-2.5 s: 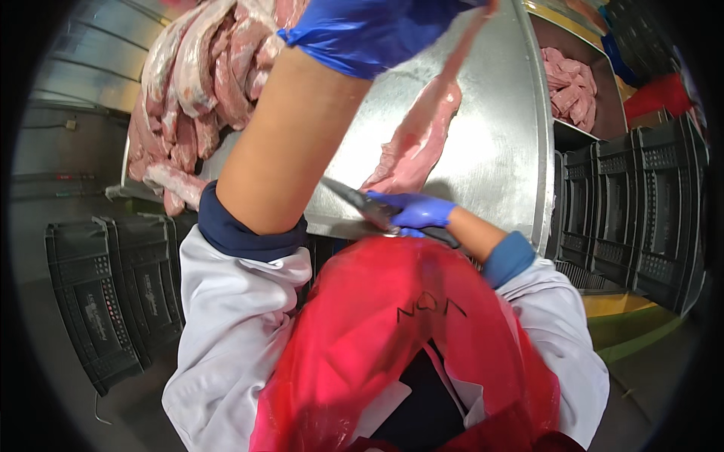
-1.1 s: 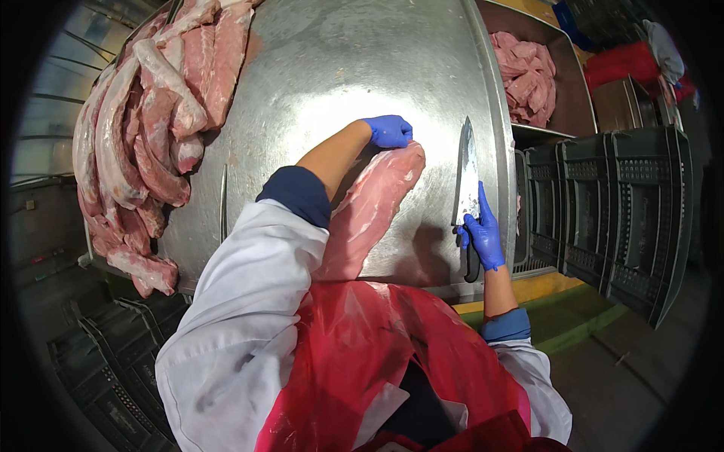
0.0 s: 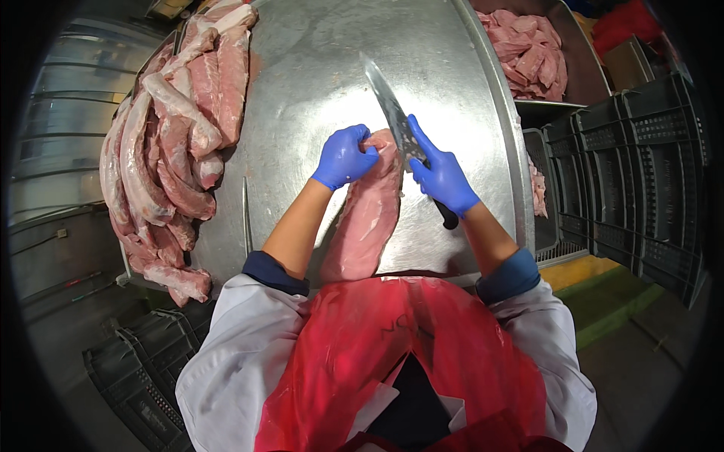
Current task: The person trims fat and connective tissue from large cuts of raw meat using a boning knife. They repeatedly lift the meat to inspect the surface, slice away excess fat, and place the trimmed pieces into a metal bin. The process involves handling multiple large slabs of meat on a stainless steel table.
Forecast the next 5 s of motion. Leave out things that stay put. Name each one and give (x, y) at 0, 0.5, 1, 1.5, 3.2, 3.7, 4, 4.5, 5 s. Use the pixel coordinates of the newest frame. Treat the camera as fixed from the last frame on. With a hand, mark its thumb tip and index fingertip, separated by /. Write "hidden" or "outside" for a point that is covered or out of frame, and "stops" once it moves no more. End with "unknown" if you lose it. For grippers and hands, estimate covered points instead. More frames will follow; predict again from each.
large black-handled knife: (408, 141) (398, 160) (424, 189) (429, 209) (371, 169) (387, 181) (388, 189) (422, 245) (470, 226)
small pink meat trimming: hidden (382, 144) (379, 133) (375, 133) (266, 334) (278, 326) stops
left hand: (371, 148)/(365, 143) (376, 148)/(372, 144) (370, 132)/(370, 133) (364, 121)/(363, 121) (242, 336)/(227, 333) (363, 266)/(337, 252) (356, 263)/(336, 251) (345, 259)/(335, 251) (365, 203)/(353, 200)
right hand: (414, 165)/(415, 123) (408, 177)/(398, 140) (418, 181)/(403, 151) (426, 205)/(405, 174) (382, 184)/(363, 151) (399, 196)/(389, 162) (397, 210)/(392, 174) (428, 257)/(419, 222) (476, 248)/(471, 212)

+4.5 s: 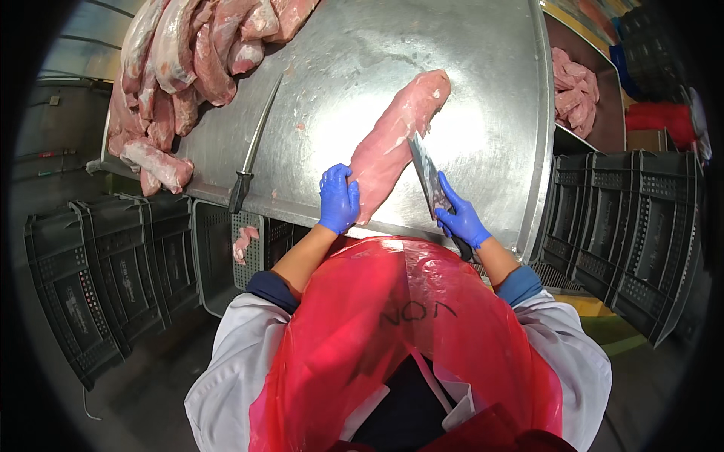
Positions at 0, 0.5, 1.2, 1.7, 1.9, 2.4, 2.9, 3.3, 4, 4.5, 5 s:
large black-handled knife: (437, 198) (488, 196) (431, 164) (442, 200) (473, 176) (414, 141) (426, 193) (476, 178) (421, 182) (475, 216) (497, 245)
trimmed pink pork loin: (394, 142) (398, 142) (391, 150) (391, 150) (391, 150) (391, 150) (391, 150) (391, 150) (380, 142) (427, 31) hidden
short cut piece of pork loin: hidden hidden hidden hidden hidden hidden hidden hidden (426, 118) (426, 118) (405, 116)
left hand: (356, 185)/(349, 173) (403, 135)/(392, 128) (383, 108)/(374, 110) (340, 102)/(336, 107) (380, 141)/(378, 136) (381, 146)/(379, 143) (356, 143)/(356, 139) (213, 226)/(211, 225) (360, 166)/(348, 139) (420, 48)/(417, 35) (418, 121)/(419, 99)
right hand: (438, 212)/(442, 175) (486, 218)/(492, 184) (433, 174)/(422, 140) (457, 214)/(447, 182) (476, 196)/(479, 161) (418, 160)/(420, 124) (442, 213)/(430, 179) (478, 198)/(487, 161) (432, 199)/(424, 162) (475, 244)/(489, 212) (485, 270)/(509, 246)

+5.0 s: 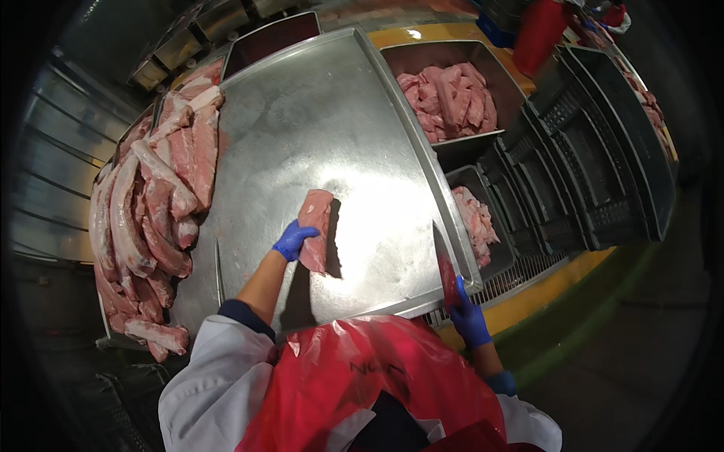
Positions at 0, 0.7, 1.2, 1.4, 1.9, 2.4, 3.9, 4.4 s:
large black-handled knife: (449, 282) (401, 240) (392, 227) (395, 226) (395, 226) (416, 243) (321, 161) (319, 172)
black-handled honing steel: (219, 282) (225, 306) (189, 333) stops
large fat-covered pork loin: (124, 217) (124, 217) (124, 217) (129, 220) (175, 189) (291, 225) stops
left hand: (322, 230)/(320, 208) (240, 323)/(232, 322) (197, 331)/(187, 332) (154, 267)/(138, 270) (178, 219)/(178, 212) (230, 247)/(230, 254) (298, 194)/(284, 169) (298, 194)/(286, 169)
right hand: (452, 308)/(460, 277) (414, 263)/(408, 230) (395, 243)/(392, 212) (397, 242)/(398, 211) (395, 242)/(403, 211) (410, 253)/(425, 227) (318, 164)/(323, 138) (316, 173)/(316, 150)

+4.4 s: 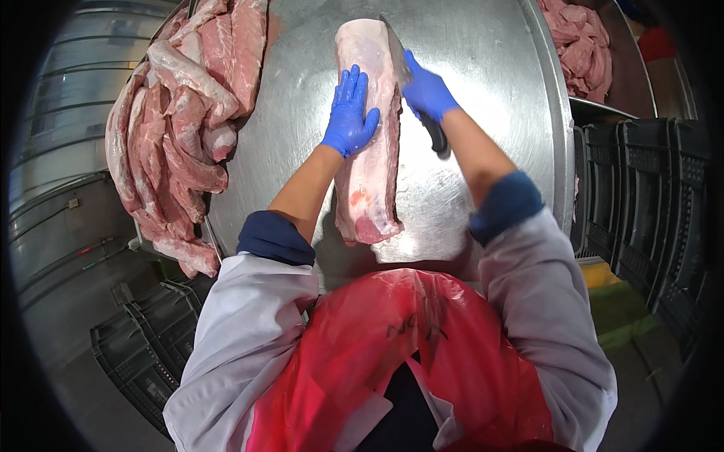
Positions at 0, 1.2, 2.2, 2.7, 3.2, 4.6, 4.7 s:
large black-handled knife: (409, 86) (407, 160) (408, 269) (528, 302) (544, 251) (378, 74) (380, 74)
large fat-covered pork loin: (369, 131) (369, 131) (369, 131) (369, 107) (385, 161) (384, 175) (385, 176)
left hand: (376, 110)/(363, 74) (375, 144)/(368, 101) (388, 178)/(378, 138) (373, 141)/(346, 113) (373, 139)/(354, 128) (337, 106)/(331, 109) (341, 108)/(334, 111)
right hand: (407, 87)/(410, 55) (404, 165)/(409, 124) (413, 279)/(420, 244) (518, 320)/(544, 290) (539, 273)/(560, 235) (380, 85)/(385, 47) (381, 86)/(385, 47)

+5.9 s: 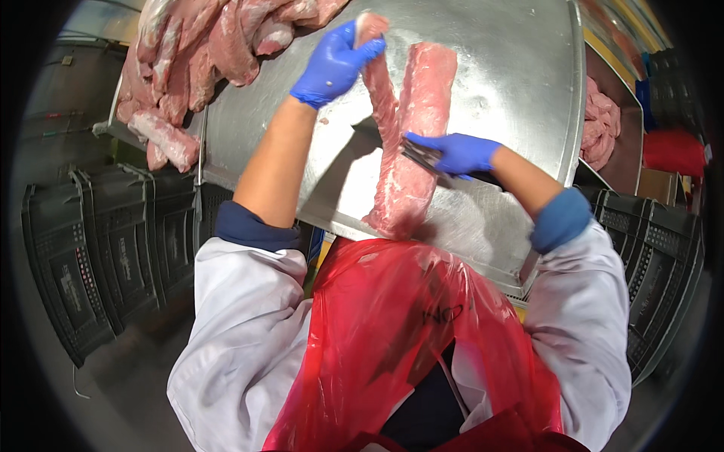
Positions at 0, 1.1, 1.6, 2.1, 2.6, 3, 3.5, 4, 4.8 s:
large black-handled knife: (428, 162) (380, 215) (356, 245) (480, 147) (518, 209) (515, 184) (418, 138) (460, 203) (437, 187)
large fat-covered pork loin: (416, 141) (416, 141) (416, 141) (416, 141) (418, 141) (428, 136) (435, 138) stops
long ragged strip of meat: (381, 96) (243, 189) (147, 265) hidden hidden hidden hidden hidden hidden
left hand: (382, 42)/(381, 27) (79, 154)/(85, 116) (58, 331)/(54, 317) (274, 207)/(250, 189) (396, 176)/(411, 130) (397, 186)/(408, 151) (346, 191)/(335, 169) (371, 161)/(365, 157) (418, 162)/(419, 166)
right hand: (447, 171)/(415, 138) (397, 225)/(371, 194) (378, 245)/(341, 223) (476, 161)/(487, 122) (511, 219)/(533, 192) (506, 201)/(527, 167) (434, 143)/(404, 114) (478, 227)/(463, 189) (460, 206)/(437, 172)

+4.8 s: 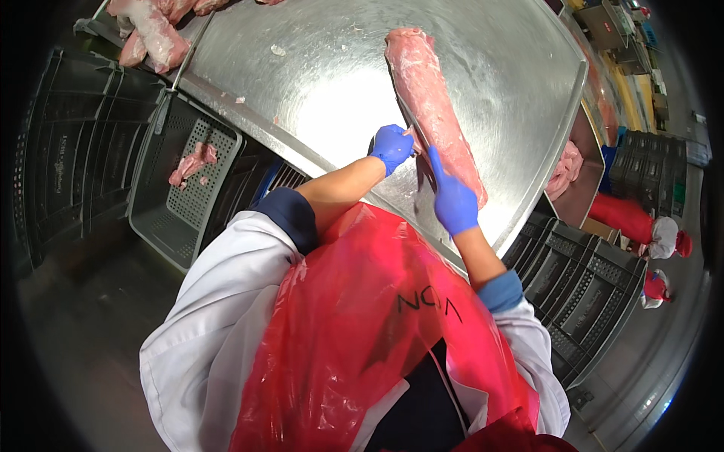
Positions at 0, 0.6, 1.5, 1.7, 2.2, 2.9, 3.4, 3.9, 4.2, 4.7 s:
large black-handled knife: (429, 164) (419, 135) (435, 196) (462, 217) (483, 228) (477, 285) (493, 254) (490, 217) (464, 200) (451, 221)
large fat-covered pork loin: (434, 115) (434, 115) (434, 115) (434, 115) (434, 115) (431, 106) (407, 140) (403, 131) (402, 128) (408, 135)
thin flap of fatty meat: (413, 141) (404, 140) (377, 126) (289, 139) hidden hidden hidden hidden hidden hidden
left hand: (412, 136)/(411, 141) (394, 137)/(393, 138) (368, 134)/(368, 140) (268, 135)/(276, 138) (371, 128)/(389, 98) (456, 84)/(451, 86) (435, 210)/(445, 196) (464, 169)/(456, 165) (470, 163)/(462, 159) (480, 148)/(473, 145)
right hand: (444, 188)/(434, 149) (436, 167)/(430, 130) (442, 220)/(441, 184) (467, 242)/(475, 212) (470, 251)/(497, 229) (459, 298)/(484, 292) (478, 268)/(506, 257) (475, 232)/(503, 217) (458, 215)/(478, 188) (450, 224)/(464, 190)

